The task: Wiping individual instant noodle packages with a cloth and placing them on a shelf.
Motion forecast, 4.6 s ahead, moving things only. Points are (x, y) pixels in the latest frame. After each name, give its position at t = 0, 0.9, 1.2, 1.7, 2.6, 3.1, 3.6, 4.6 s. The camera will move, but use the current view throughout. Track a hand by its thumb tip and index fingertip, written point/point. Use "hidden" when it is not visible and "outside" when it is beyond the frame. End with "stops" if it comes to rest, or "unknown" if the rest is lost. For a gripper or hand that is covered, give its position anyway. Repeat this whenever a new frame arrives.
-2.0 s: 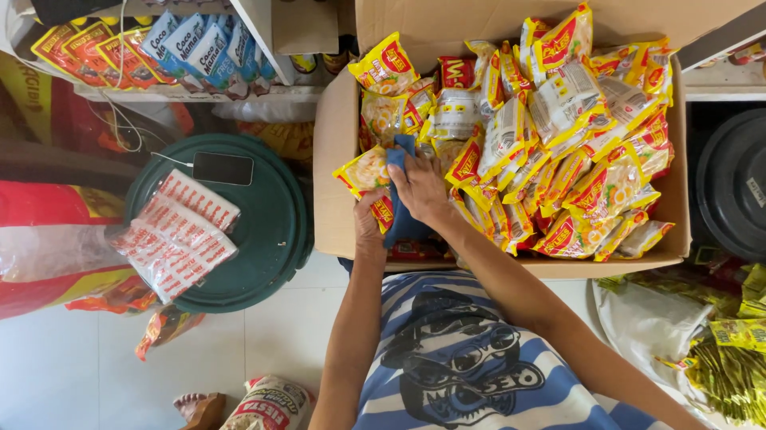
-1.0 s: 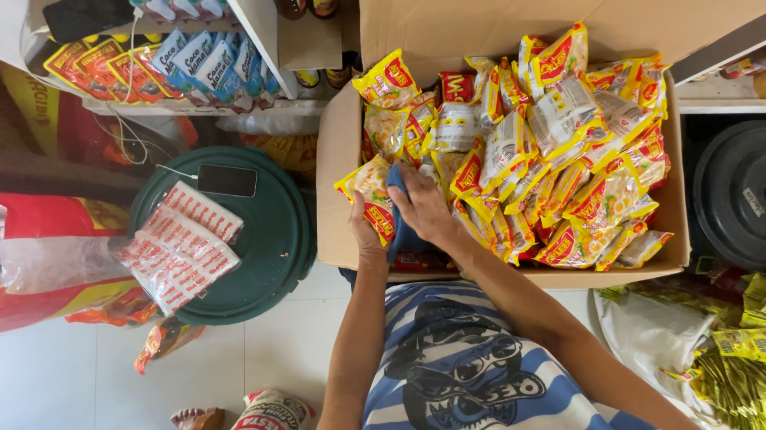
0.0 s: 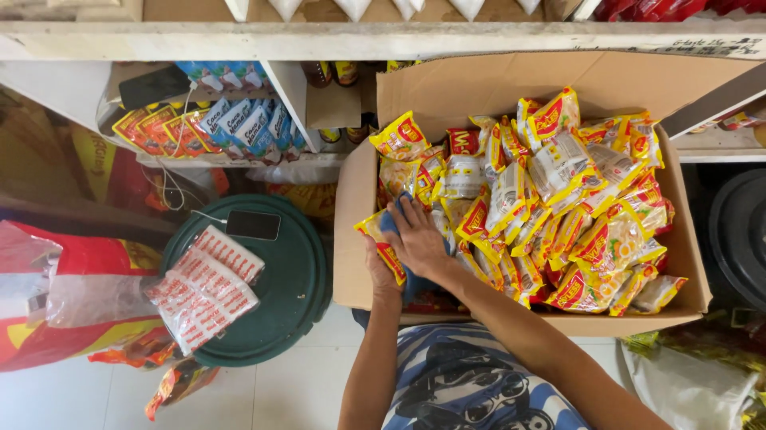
blue cloth: (405, 248) (408, 261) (392, 248) (396, 238) (397, 253) (381, 243) (378, 242) (415, 247)
yellow instant noodle pack: (381, 242) (378, 241) (397, 224) (370, 236) (369, 236) (389, 222) (371, 225) (380, 229)
left hand: (360, 239)/(382, 225) (354, 237)/(383, 221) (367, 271)/(366, 246) (360, 263)/(362, 234) (350, 237)/(374, 221) (355, 239)/(387, 224) (365, 244)/(386, 228) (391, 249)/(388, 232)
right hand: (387, 231)/(390, 204) (386, 225)/(391, 200) (368, 267)/(362, 234) (371, 220)/(377, 191) (378, 226)/(381, 198) (365, 270)/(353, 245) (376, 264)/(360, 231) (390, 211)/(396, 191)

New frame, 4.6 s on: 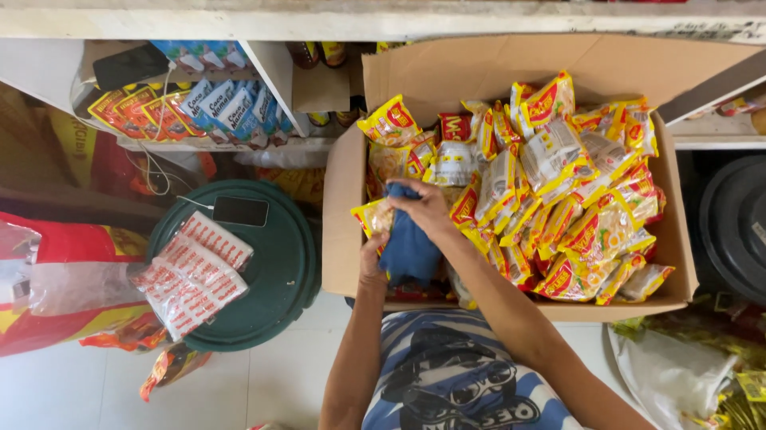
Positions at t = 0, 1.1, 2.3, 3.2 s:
blue cloth: (409, 239) (425, 199) (463, 196) (453, 190)
yellow instant noodle pack: (375, 219) (368, 173) (394, 183) (410, 145)
left hand: (385, 239)/(382, 222) (364, 186)/(370, 161) (408, 197)/(410, 164) (398, 191)/(383, 166)
right hand: (384, 202)/(390, 181) (424, 183)/(450, 135) (444, 170)/(441, 135) (447, 159)/(478, 94)

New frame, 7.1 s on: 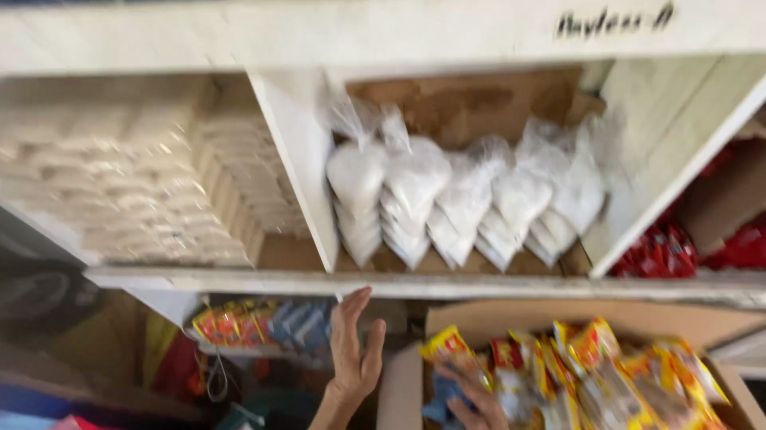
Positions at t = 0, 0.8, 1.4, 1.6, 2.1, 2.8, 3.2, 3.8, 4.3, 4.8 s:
blue cloth: (446, 400) (583, 371) (574, 395) (570, 395) (500, 400) (483, 398) (480, 404) (475, 400) (475, 389) (436, 415)
yellow instant noodle pack: hidden (473, 396) (474, 396) (452, 388) (432, 401) (430, 415) (437, 422) (442, 415) (440, 412) (430, 422)
left hand: (378, 323)/(368, 295) (444, 399)/(441, 385) (481, 399)/(462, 378) (450, 396)/(429, 372) (430, 419)/(414, 394) (391, 404)/(402, 387) (406, 405)/(411, 386) (412, 392)/(420, 387) (401, 389)/(417, 382) (404, 392)/(415, 383)
right hand: (451, 400)/(444, 372) (626, 367)/(626, 333) (605, 384)/(598, 354) (604, 381)/(591, 353) (503, 382)/(512, 372) (487, 373)/(481, 352) (449, 383)/(444, 358) (448, 363)/(447, 364) (456, 360)/(456, 356) (438, 423)/(420, 405)

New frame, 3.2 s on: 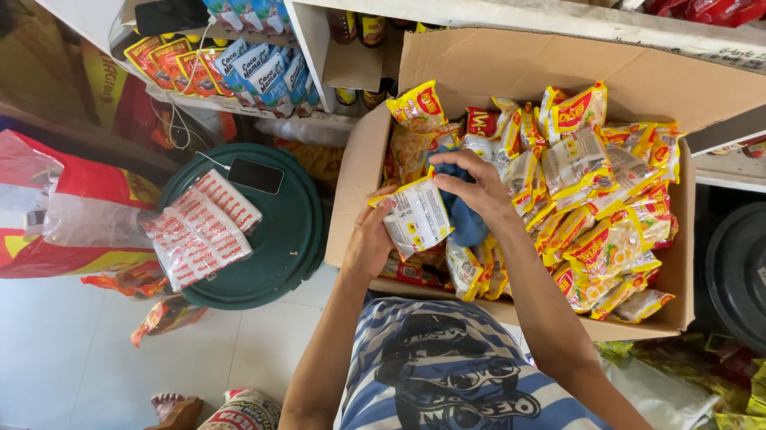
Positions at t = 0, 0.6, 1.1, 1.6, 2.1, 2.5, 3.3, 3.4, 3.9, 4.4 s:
blue cloth: (461, 205) (455, 205) (457, 196) (415, 206) (418, 206) (429, 209) (449, 200) (450, 198) (420, 200) (418, 211)
yellow instant noodle pack: (414, 216) (419, 216) (416, 214) (403, 226) (399, 215) (405, 224) (396, 213) (395, 212) (385, 205) (381, 207)
left hand: (385, 200)/(392, 186) (391, 195)/(400, 193) (379, 192)/(397, 191) (382, 198)/(394, 193) (373, 196)/(395, 193) (371, 191)/(400, 190) (348, 202)/(371, 186) (356, 205)/(376, 191) (387, 215)/(382, 197) (394, 220)/(384, 200)
right hand: (434, 183)/(434, 159) (435, 167)/(435, 169) (444, 167)/(445, 163) (416, 215)/(402, 195) (404, 209)/(391, 192) (423, 189)/(412, 173) (450, 171)/(455, 163) (451, 169)/(458, 161) (412, 184)/(410, 174) (405, 187)/(405, 176)

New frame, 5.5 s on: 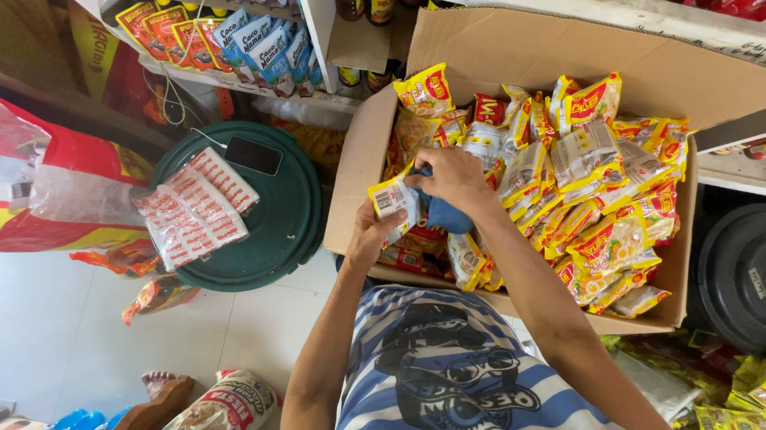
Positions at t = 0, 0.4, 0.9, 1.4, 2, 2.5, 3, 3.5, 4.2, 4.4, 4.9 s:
blue cloth: (440, 207) (433, 214) (434, 216) (390, 184) (451, 179) (419, 200) (428, 206) (438, 199) (449, 180) (443, 168) (388, 196)
yellow instant noodle pack: (395, 203) (389, 199) (382, 188) (361, 177) (369, 175) (374, 167) (383, 164) (398, 172) (386, 194) (381, 191) (372, 172)
left hand: (404, 217)/(399, 196) (388, 202)/(386, 188) (369, 188)/(375, 174) (361, 192)/(372, 177) (352, 179)/(362, 167) (358, 174)/(366, 159) (371, 175)/(376, 158) (380, 178)/(386, 169) (340, 184)/(387, 173) (340, 185)/(385, 171) (353, 184)/(389, 171)
right hand: (407, 182)/(419, 169) (413, 196)/(407, 187) (421, 203)/(421, 194) (397, 206)/(395, 173) (450, 175)/(488, 143) (411, 197)/(437, 167) (446, 181)/(439, 161) (436, 179)/(446, 178) (447, 209)/(444, 160) (451, 196)/(478, 141) (387, 219)/(396, 167)

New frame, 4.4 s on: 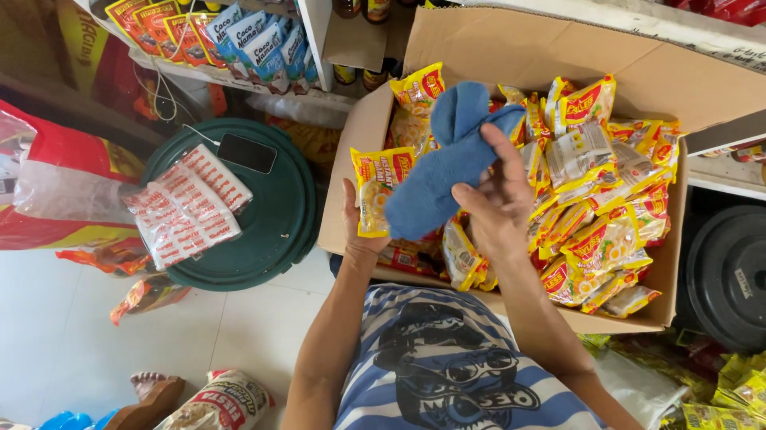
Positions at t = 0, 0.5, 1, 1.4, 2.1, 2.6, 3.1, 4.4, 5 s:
blue cloth: (446, 165) (390, 193) (441, 158) (412, 206) (407, 198) (407, 208) (421, 218) (433, 203) (439, 212)
yellow instant noodle pack: (381, 189) (373, 170) (404, 203) (390, 187) (389, 195) (403, 176) (391, 182) (409, 191) (406, 199)
left hand: (340, 182)/(385, 169) (354, 181)/(389, 169) (372, 186)/(403, 173) (378, 194)/(401, 183) (366, 187)/(395, 180) (374, 173)/(402, 165) (354, 170)/(384, 159) (390, 181)/(416, 173) (390, 183)/(415, 175)
right hand: (453, 193)/(481, 138) (389, 215)/(398, 164) (438, 160)/(451, 133) (390, 260)/(414, 179) (391, 217)/(397, 180) (416, 254)/(392, 231) (442, 258)/(412, 230) (439, 174)/(442, 151) (441, 183)/(442, 162)

